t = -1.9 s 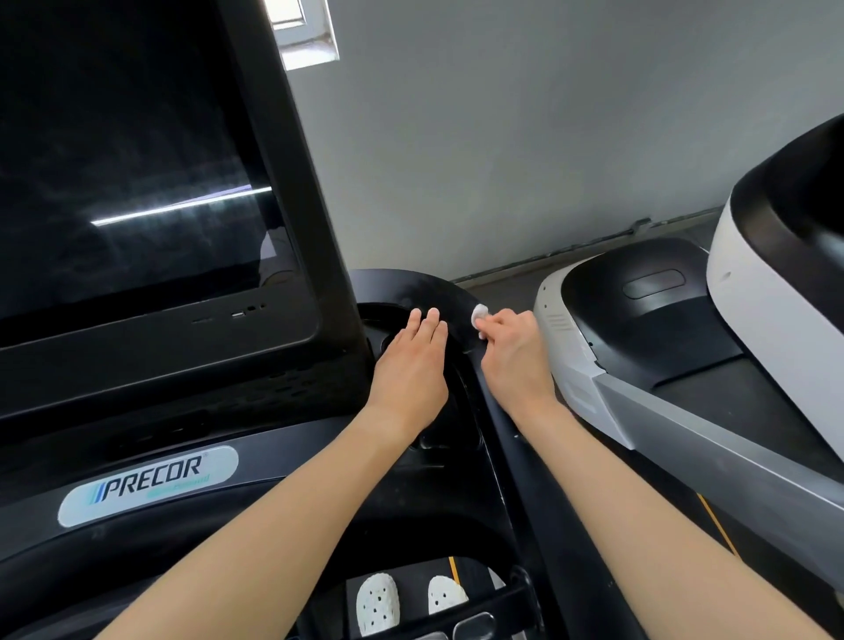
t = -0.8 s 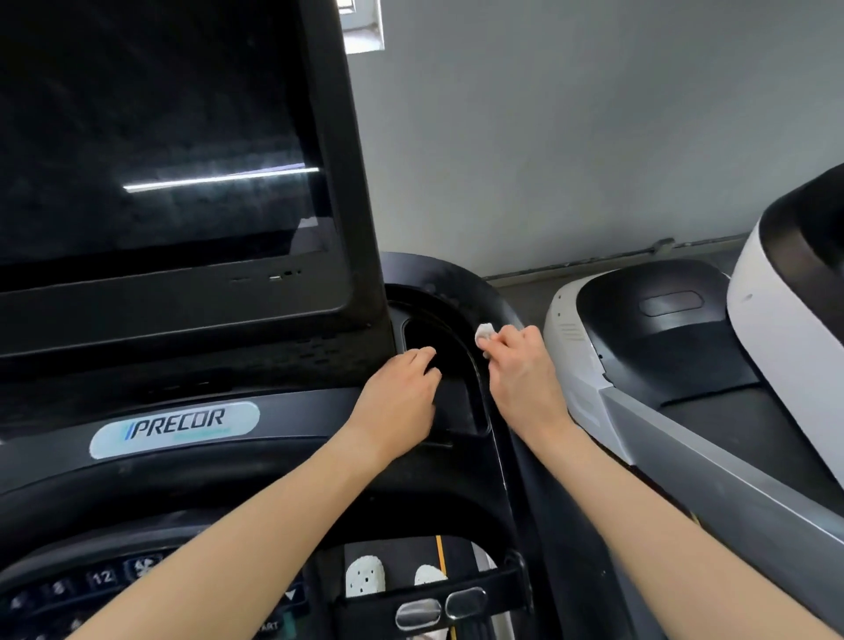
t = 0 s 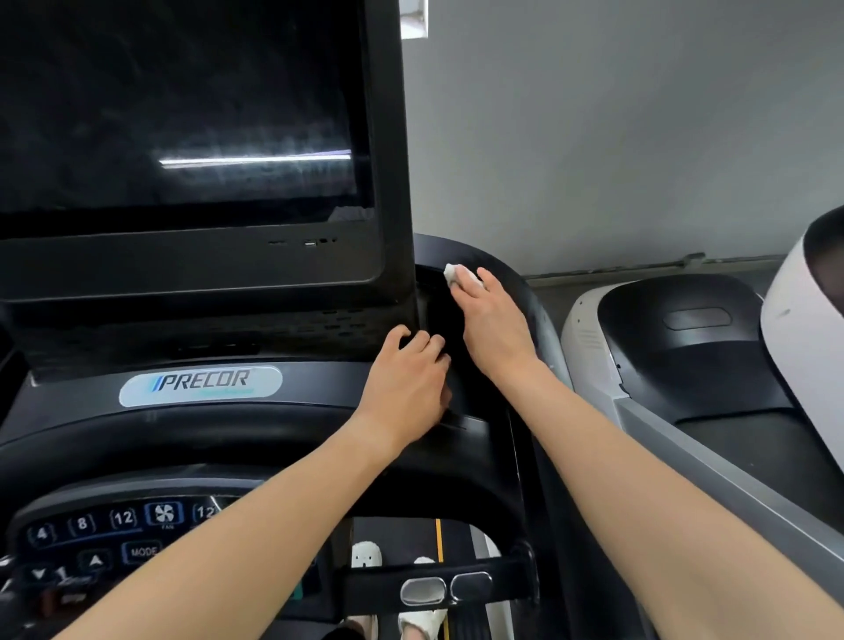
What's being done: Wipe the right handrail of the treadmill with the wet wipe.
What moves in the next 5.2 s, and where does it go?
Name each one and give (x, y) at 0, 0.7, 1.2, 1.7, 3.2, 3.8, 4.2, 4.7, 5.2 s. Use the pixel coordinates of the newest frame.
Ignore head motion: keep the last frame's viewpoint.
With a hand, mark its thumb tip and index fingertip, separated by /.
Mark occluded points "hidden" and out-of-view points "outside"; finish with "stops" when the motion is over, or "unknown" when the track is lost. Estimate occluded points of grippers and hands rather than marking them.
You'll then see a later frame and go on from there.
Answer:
crumpled white wet wipe: (455, 274) (511, 345) (512, 392) (536, 374) (504, 313) (531, 317) (543, 321) (551, 331) (540, 326)
left hand: (448, 379)/(436, 366) (444, 381)/(435, 373) (451, 425)/(442, 411) (461, 434)/(445, 408) (480, 432)/(454, 400) stops
right hand: (475, 316)/(456, 284) (533, 376)/(516, 361) (536, 429)/(513, 400) (545, 409)/(542, 380) (509, 350)/(506, 317) (530, 352)/(534, 318) (518, 357)/(544, 323) (523, 365)/(554, 329) (514, 364)/(542, 326)

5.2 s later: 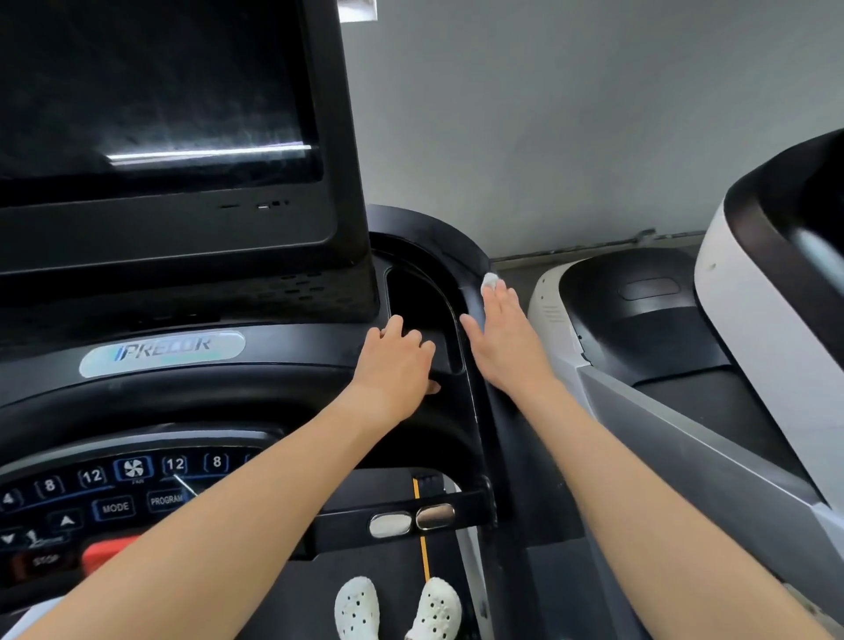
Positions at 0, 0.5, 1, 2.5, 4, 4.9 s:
crumpled white wet wipe: (489, 281) (491, 271) (488, 331) (454, 362) (463, 378) (476, 353)
left hand: (440, 380)/(418, 353) (441, 378)/(420, 350) (440, 379)/(420, 355) (431, 382)/(413, 361) (421, 403)/(410, 358) (429, 404)/(409, 364)
right hand: (467, 317)/(492, 282) (458, 304)/(490, 271) (485, 369)/(492, 326) (462, 379)/(467, 364) (465, 410)/(472, 382) (484, 391)/(481, 352)

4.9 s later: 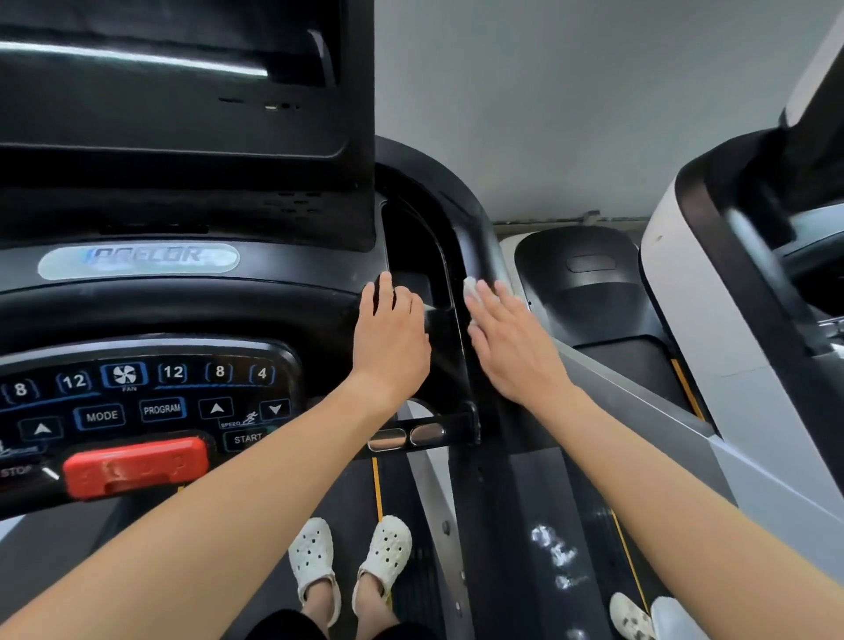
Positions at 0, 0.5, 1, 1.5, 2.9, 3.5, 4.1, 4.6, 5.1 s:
crumpled white wet wipe: (471, 288) (507, 274) (513, 275) (491, 298) (456, 349) (454, 339) (453, 332) (450, 316) (451, 311)
left hand: (424, 333)/(405, 296) (442, 340)/(431, 316) (448, 339)/(437, 318) (447, 341)/(435, 320) (409, 370)/(414, 322) (412, 368)/(414, 320) (409, 372)/(413, 322) stops
right hand: (478, 323)/(474, 288) (505, 299)/(507, 271) (504, 298)/(500, 278) (497, 330)/(494, 294) (465, 399)/(465, 355) (465, 392)/(458, 362) (466, 373)/(458, 325) (466, 350)/(456, 311) (465, 338)/(456, 306)

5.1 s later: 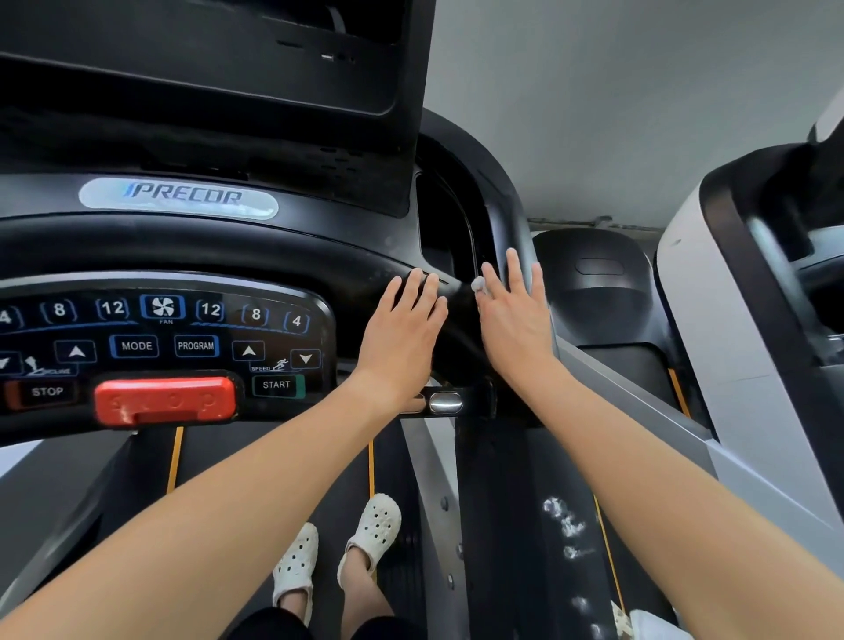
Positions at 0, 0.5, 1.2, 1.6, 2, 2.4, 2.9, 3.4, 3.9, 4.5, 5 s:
crumpled white wet wipe: (477, 285) (480, 311) (489, 398) (488, 391) (494, 371) (529, 348) (528, 306) (539, 291) (539, 303) (547, 334) (531, 365)
left hand: (428, 339)/(441, 290) (449, 350)/(440, 310) (461, 395)/(447, 390) (463, 395)/(449, 392) (461, 395)/(448, 395) (476, 383)/(460, 385) (532, 363)/(504, 306) (532, 365)/(503, 320) (532, 366)/(502, 325) (531, 362)/(500, 310) (514, 411)/(495, 366)
right hand: (489, 313)/(483, 281) (496, 344)/(486, 311) (504, 432)/(496, 407) (501, 416)/(495, 390) (514, 382)/(510, 385) (551, 369)/(539, 363) (547, 329)/(531, 315) (542, 305)/(537, 311) (551, 325)/(536, 323) (565, 360)/(548, 351) (549, 401)/(540, 370)

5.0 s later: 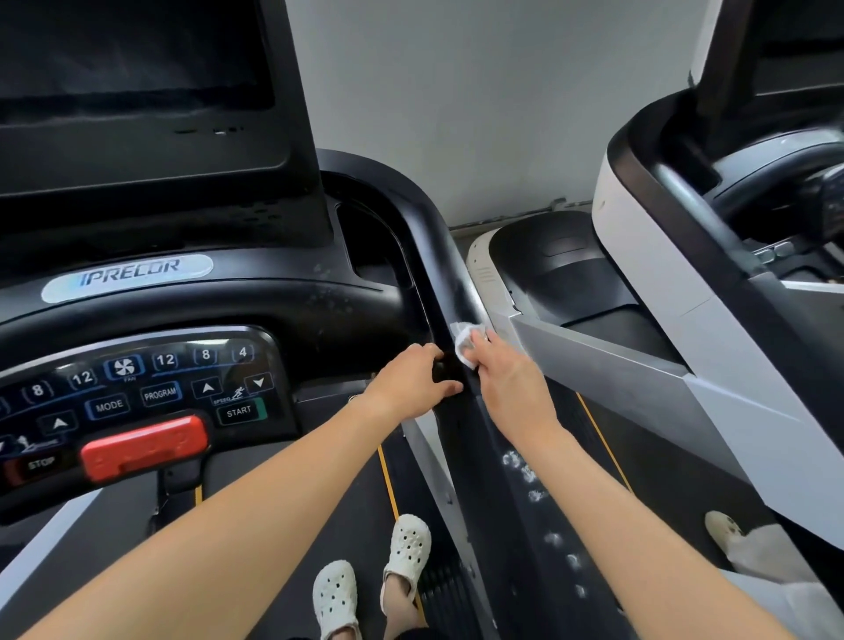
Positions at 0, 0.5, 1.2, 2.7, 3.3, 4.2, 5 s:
crumpled white wet wipe: (466, 340) (460, 371) (458, 358) (504, 361) (502, 393) (516, 394) (494, 398)
left hand: (461, 385)/(440, 351) (407, 400)/(435, 380) (406, 397)/(430, 380) (411, 402)/(435, 384) (481, 412)/(476, 372) (460, 413)/(475, 371) (432, 428)/(477, 377)
right hand: (489, 368)/(474, 343) (474, 401)/(466, 383) (481, 377)/(468, 363) (516, 380)/(502, 359) (529, 416)/(513, 385) (532, 418)/(517, 398) (498, 417)/(504, 411)

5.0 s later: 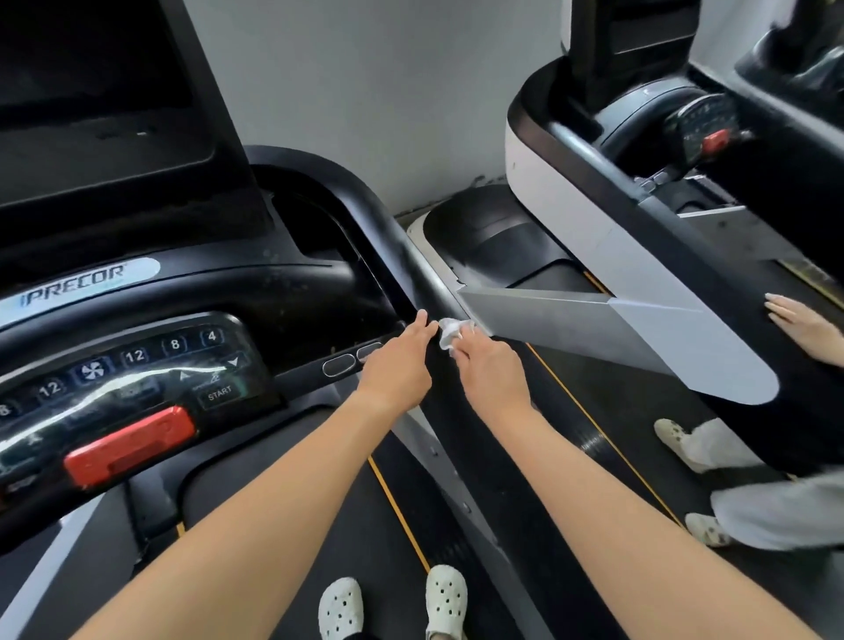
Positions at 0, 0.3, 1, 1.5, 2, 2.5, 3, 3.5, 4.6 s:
crumpled white wet wipe: (452, 333) (454, 355) (452, 336) (459, 339) (458, 332) (477, 336) (487, 350) (486, 352) (478, 380)
left hand: (404, 370)/(434, 319) (404, 371)/(433, 321) (404, 369)/(432, 319) (407, 365)/(432, 314) (410, 367)/(431, 314) (414, 370)/(430, 317) (426, 367)/(433, 323) (443, 387)/(447, 342) (437, 401)/(445, 346)
right hand: (459, 347)/(463, 343) (466, 374)/(464, 357) (460, 350)/(453, 352) (472, 346)/(470, 355) (477, 349)/(462, 334) (499, 353)/(481, 335) (515, 364)/(495, 354) (511, 364)/(491, 359) (484, 388)/(489, 389)

